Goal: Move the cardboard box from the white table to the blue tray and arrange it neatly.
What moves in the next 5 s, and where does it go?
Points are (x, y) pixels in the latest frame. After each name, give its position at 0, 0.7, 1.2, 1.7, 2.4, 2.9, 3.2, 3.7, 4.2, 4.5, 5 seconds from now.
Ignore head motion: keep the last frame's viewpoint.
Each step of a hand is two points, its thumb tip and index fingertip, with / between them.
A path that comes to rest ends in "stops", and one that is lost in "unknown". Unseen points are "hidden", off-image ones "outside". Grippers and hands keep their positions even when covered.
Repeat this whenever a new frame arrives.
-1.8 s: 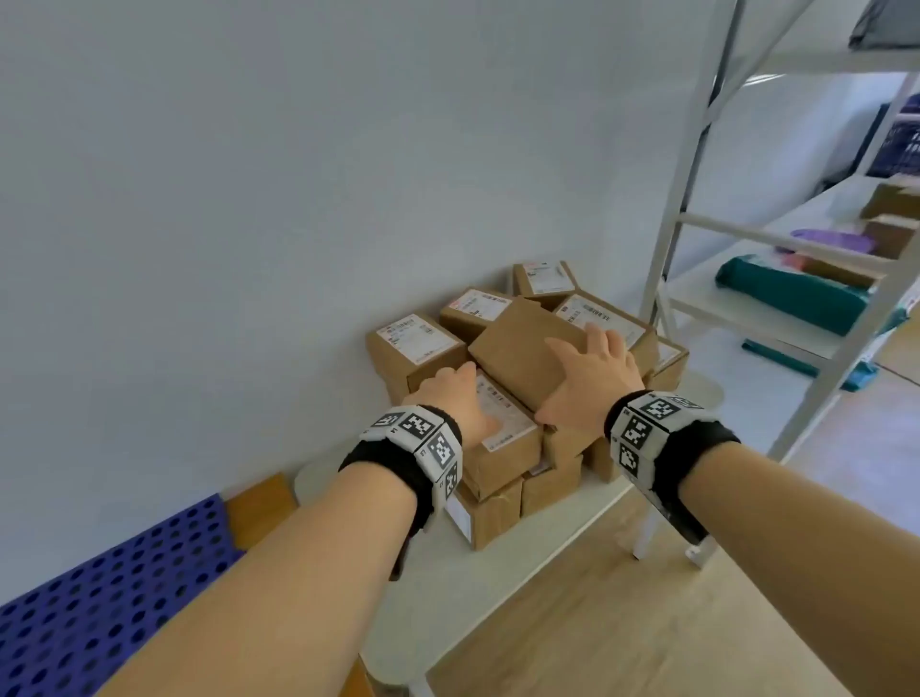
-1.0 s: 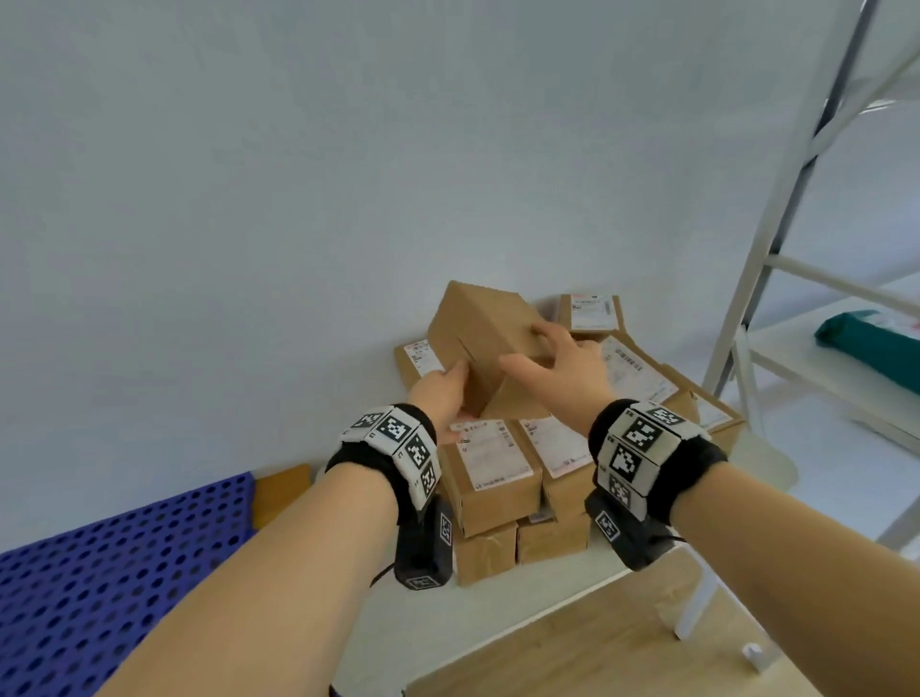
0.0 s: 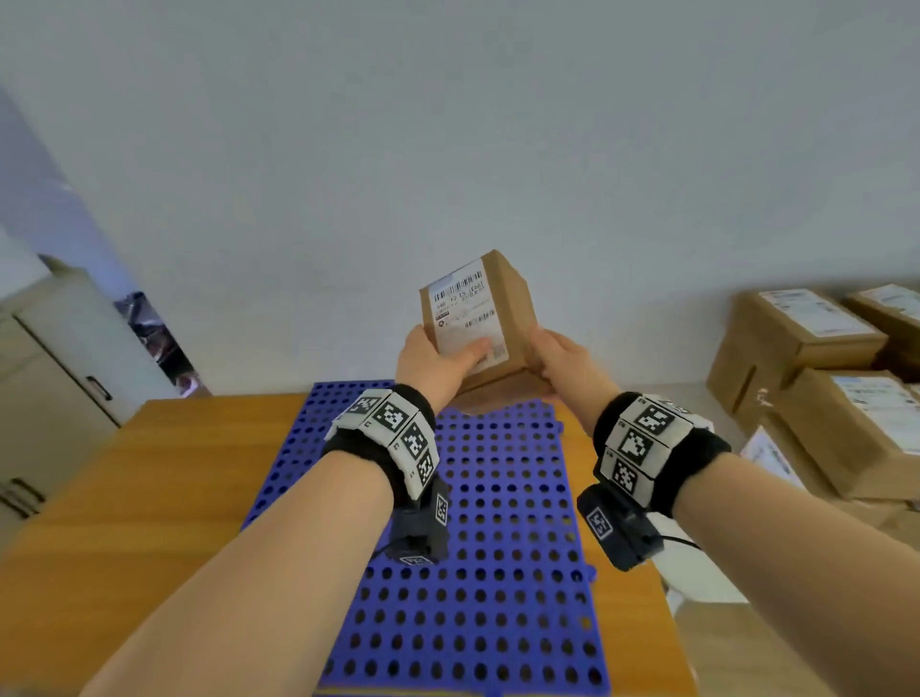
cardboard box with blue-marked label: (484, 331) (364, 358) (356, 404) (356, 414) (359, 417) (361, 418) (362, 418) (360, 415) stops
left hand: (488, 335)/(450, 328) (330, 381)/(334, 348) (319, 413)/(320, 388) (316, 421)/(319, 398) (318, 422)/(318, 398) (318, 424)/(317, 398) (319, 424)/(320, 399) (327, 405)/(334, 383) (468, 422)/(486, 419) (686, 499)/(694, 502) (892, 489)/(881, 467)
right hand: (522, 328)/(514, 334) (378, 366)/(384, 380) (362, 405)/(380, 412) (363, 411)/(372, 428) (363, 412)/(373, 429) (361, 413)/(372, 431) (363, 414)/(375, 430) (379, 414)/(388, 429) (522, 462)/(529, 464) (775, 567)/(767, 568) outside

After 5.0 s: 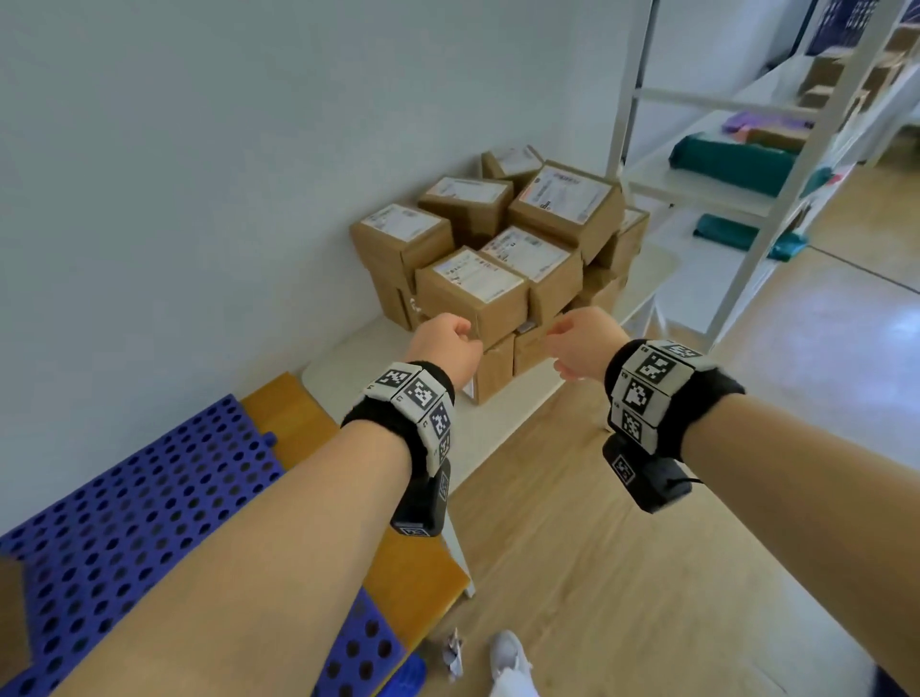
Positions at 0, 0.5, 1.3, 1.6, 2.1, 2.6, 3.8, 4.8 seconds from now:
cardboard box with blue-marked label: (471, 292) (470, 292) (429, 318) (322, 386) (151, 531) (104, 559) (75, 547) (77, 545)
left hand: (476, 339)/(470, 324) (476, 296)/(459, 322) (430, 331)/(419, 335) (311, 411)/(308, 428) (83, 599)/(101, 585) (15, 638)/(45, 625) outside outside
right hand: (550, 341)/(547, 350) (508, 279)/(521, 282) (459, 302)/(479, 303) (343, 371)/(370, 369) (140, 551)/(165, 525) (93, 569)/(122, 538) outside/(10, 558) outside/(7, 557)

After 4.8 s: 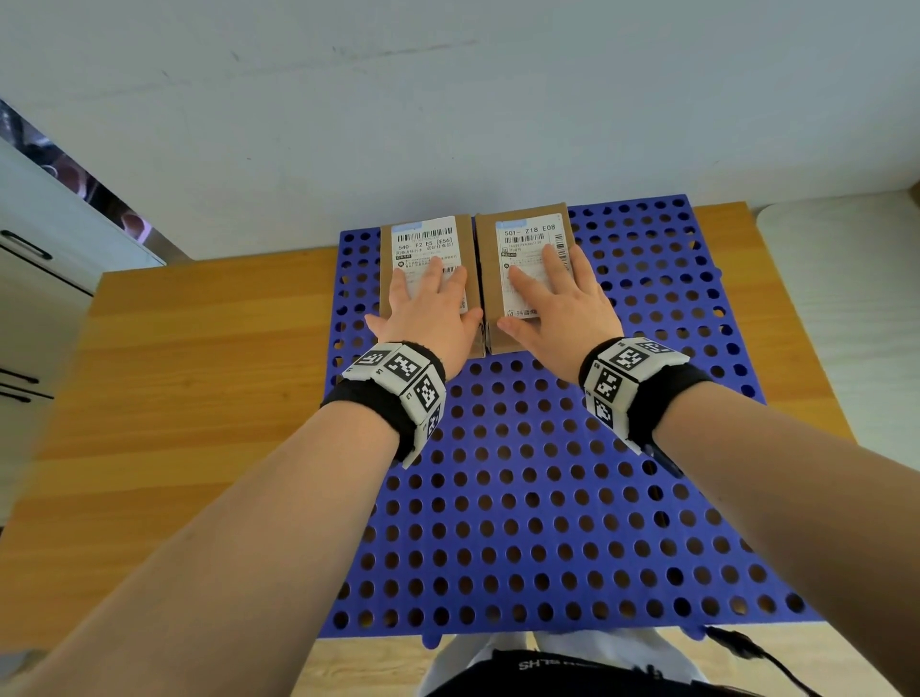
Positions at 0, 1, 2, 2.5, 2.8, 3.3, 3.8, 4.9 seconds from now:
larger cardboard box with red-marked label: outside outside outside outside outside outside outside (769, 307)
left hand: (478, 303)/(461, 262) (546, 304)/(538, 267) outside outside outside outside outside (750, 356)/(738, 322)
right hand: (499, 315)/(515, 260) (572, 328)/(596, 276) outside outside outside outside outside (821, 379)/(816, 297)

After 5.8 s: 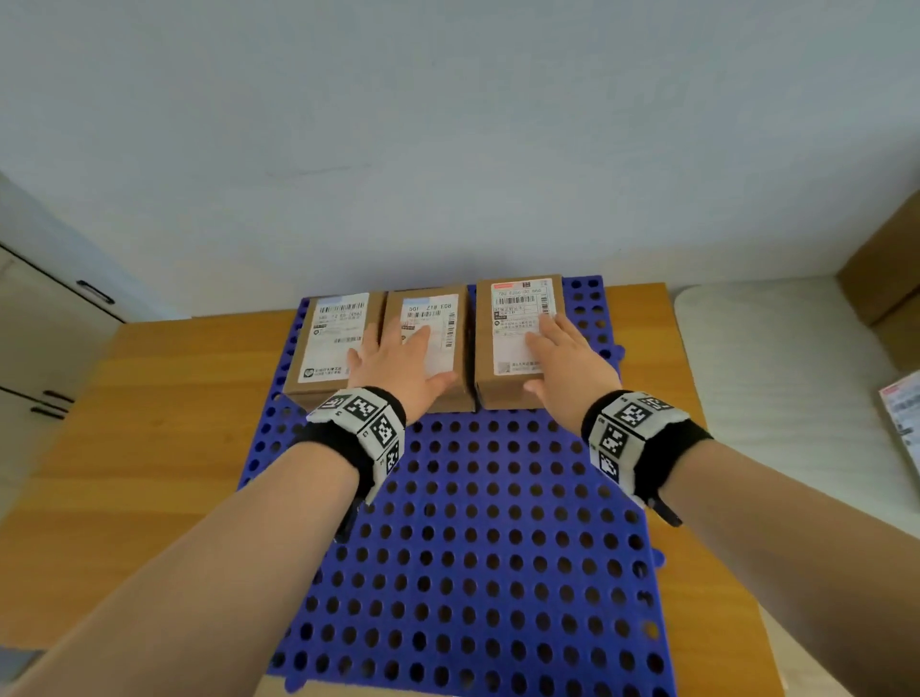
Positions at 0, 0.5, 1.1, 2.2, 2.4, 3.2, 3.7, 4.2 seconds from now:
left hand: (453, 367)/(424, 321) (452, 372)/(428, 330) (454, 372)/(430, 334) (452, 363)/(427, 315) (511, 369)/(496, 315) outside outside outside
right hand: (523, 377)/(528, 325) (513, 379)/(517, 326) (513, 383)/(515, 334) (520, 388)/(534, 329) (571, 414)/(597, 356) outside outside outside

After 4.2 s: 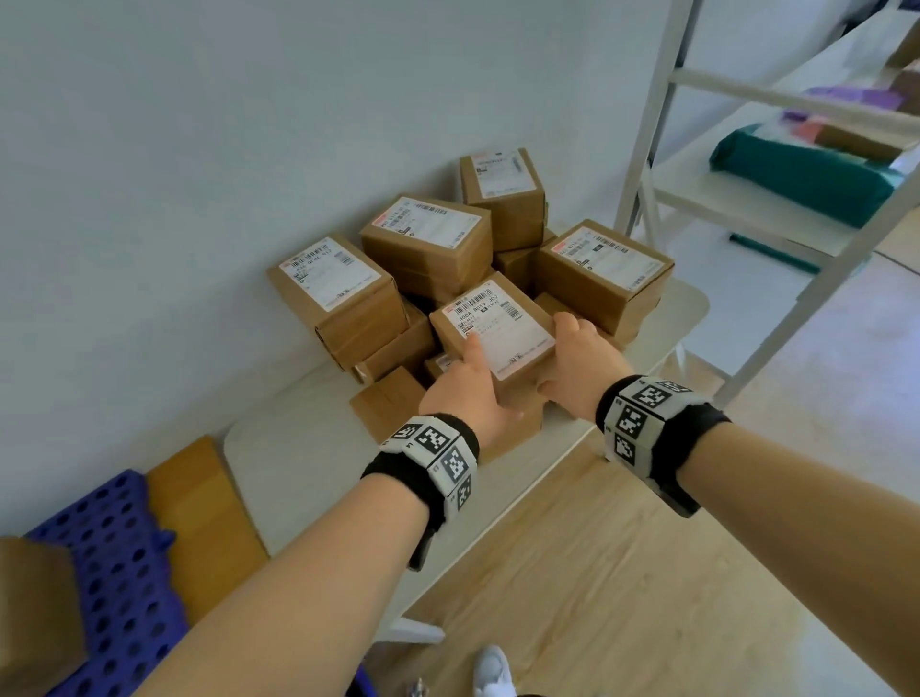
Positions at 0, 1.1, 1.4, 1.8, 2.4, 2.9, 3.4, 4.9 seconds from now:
small cardboard box with white label: (496, 338) outside outside outside outside outside outside outside
left hand: (519, 407)/(474, 329) outside outside outside outside outside outside outside
right hand: (552, 380)/(552, 336) outside outside outside outside outside outside outside

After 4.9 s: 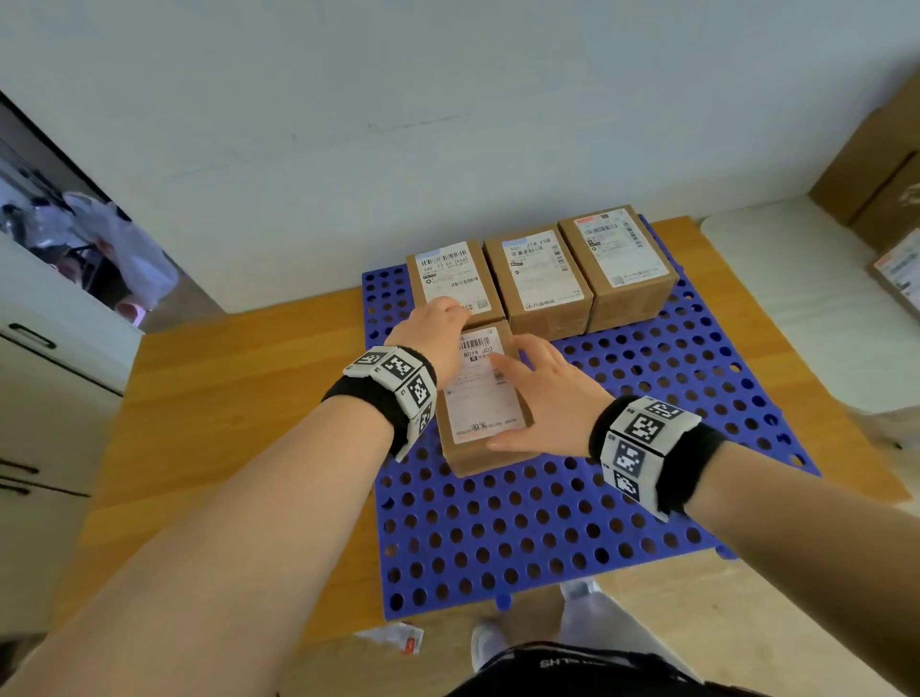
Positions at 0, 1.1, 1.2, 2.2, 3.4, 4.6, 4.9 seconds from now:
cardboard box with red-marked label: (898, 270) (898, 270) (898, 270) (875, 278) (676, 343) (546, 372) (549, 370)
left hand: (442, 341)/(466, 309) outside outside outside/(919, 249) (797, 358)/(743, 319) (531, 401)/(500, 357) (529, 403)/(500, 358)
right hand: (484, 439)/(491, 346) outside outside outside (852, 356)/(821, 315) (627, 411)/(605, 360) (616, 414)/(593, 367)

